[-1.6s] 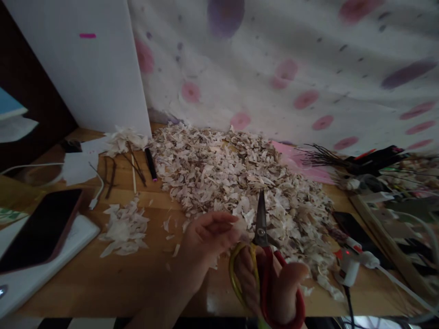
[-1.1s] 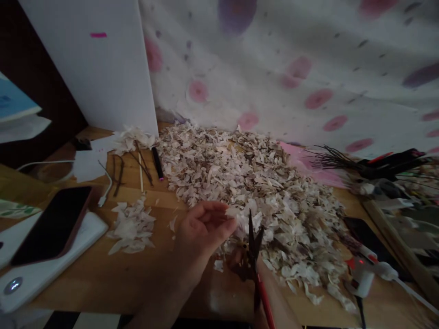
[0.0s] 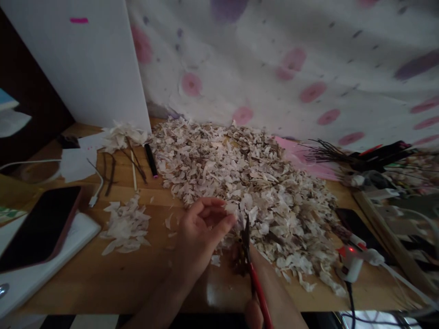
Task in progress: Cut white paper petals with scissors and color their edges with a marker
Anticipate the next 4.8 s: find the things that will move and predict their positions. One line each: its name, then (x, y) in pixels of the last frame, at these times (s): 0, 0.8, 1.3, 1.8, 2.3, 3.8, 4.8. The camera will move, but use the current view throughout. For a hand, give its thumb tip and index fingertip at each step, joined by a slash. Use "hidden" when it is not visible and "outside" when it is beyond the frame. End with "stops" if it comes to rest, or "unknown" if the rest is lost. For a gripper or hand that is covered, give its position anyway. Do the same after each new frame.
red and yellow scissors: (250, 266) (250, 263) (248, 260) (259, 264) (252, 264) (271, 257) (257, 263)
white paper petal: (235, 212) (234, 211) (229, 209) (238, 216) (236, 223) (236, 217) (241, 216)
left hand: (238, 214)/(224, 206) (240, 213)/(224, 205) (235, 212)/(221, 203) (238, 214)/(227, 207) (239, 229)/(230, 213) (237, 219)/(231, 214) (242, 221)/(233, 216)
right hand: (246, 319)/(228, 255) (252, 308)/(227, 250) (244, 283)/(239, 274) (242, 297)/(245, 245) (243, 311)/(243, 267) (255, 285)/(244, 248) (259, 310)/(246, 271)

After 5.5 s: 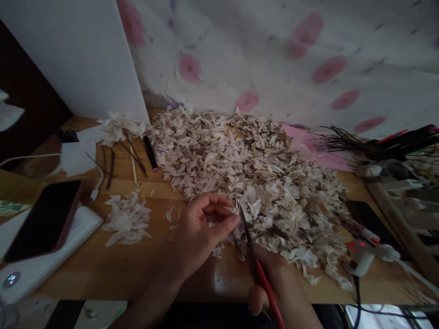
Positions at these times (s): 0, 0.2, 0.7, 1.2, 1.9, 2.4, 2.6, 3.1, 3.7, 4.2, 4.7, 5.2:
red and yellow scissors: (256, 260) (262, 257) (284, 248) (285, 252) (286, 253) (257, 264) (253, 265) (251, 266) (277, 254) (278, 247) (264, 248) (259, 253)
white paper petal: (235, 210) (241, 212) (246, 237) (245, 235) (247, 231) (240, 230) (247, 232) (240, 233) (241, 230) (249, 239) (239, 229) (238, 229)
left hand: (239, 215)/(229, 207) (241, 215)/(232, 206) (249, 224)/(250, 215) (245, 213)/(244, 221) (247, 224)/(242, 229) (238, 220)/(242, 231) (244, 228)/(244, 242) (241, 228)/(242, 241) (241, 220)/(241, 234) (249, 226)/(258, 237) (236, 220)/(234, 235) (233, 223)/(235, 231)
right hand: (230, 277)/(253, 275) (250, 283)/(262, 277) (245, 248)/(258, 246) (243, 240)/(265, 255) (246, 236)/(265, 252) (230, 280)/(230, 237) (236, 273)/(228, 228) (213, 300)/(225, 237) (246, 247)/(244, 257) (252, 246)/(252, 276) (273, 249)/(229, 252) unknown

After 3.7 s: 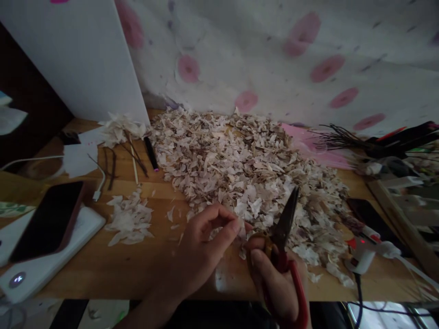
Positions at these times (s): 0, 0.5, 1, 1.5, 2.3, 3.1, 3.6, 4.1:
red and yellow scissors: (277, 251) (278, 245) (265, 245) (260, 251) (252, 260) (262, 245) (249, 254) (245, 253)
white paper petal: (241, 228) (249, 236) (239, 227) (238, 227) (238, 229) (237, 217) (244, 219) (237, 217)
left hand: (242, 218)/(241, 232) (249, 223)/(259, 235) (237, 219)/(234, 233) (234, 221)/(236, 229) (234, 223)/(237, 230) (233, 210)/(232, 215) (239, 214)/(239, 223) (232, 211)/(233, 219)
right hand: (247, 245)/(245, 255) (252, 244)/(253, 273) (274, 246)/(231, 250) unknown

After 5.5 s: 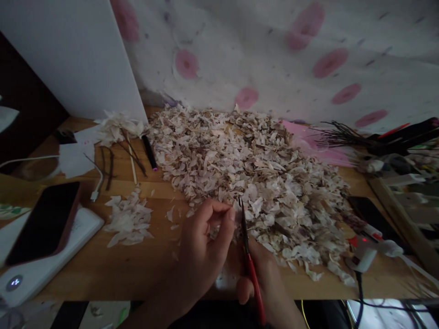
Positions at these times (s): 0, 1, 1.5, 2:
red and yellow scissors: (248, 256) (272, 242) (269, 242) (250, 256)
white paper petal: (237, 217) (245, 225) (252, 235) (237, 214)
left hand: (232, 210)/(233, 218) (238, 217)/(241, 223) (255, 237)/(252, 234) (241, 209)/(236, 219)
right hand: (228, 254)/(235, 259) (244, 234)/(240, 242) (251, 246)/(252, 260) (251, 316)/(229, 256)

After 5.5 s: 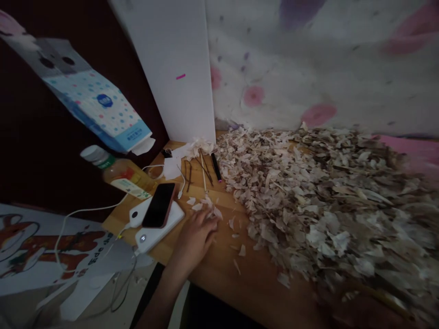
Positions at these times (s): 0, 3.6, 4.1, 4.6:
left hand: (212, 230)/(222, 219) (220, 191)/(219, 184) (302, 176)/(307, 170) outside

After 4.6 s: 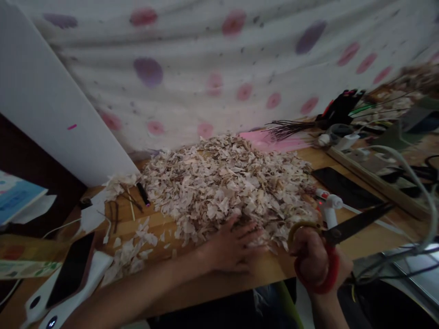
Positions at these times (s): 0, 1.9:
red and yellow scissors: (327, 240) (287, 238)
left hand: (254, 273)/(266, 250) (200, 191)/(196, 193)
right hand: (302, 227)/(294, 249) (270, 226)/(272, 245)

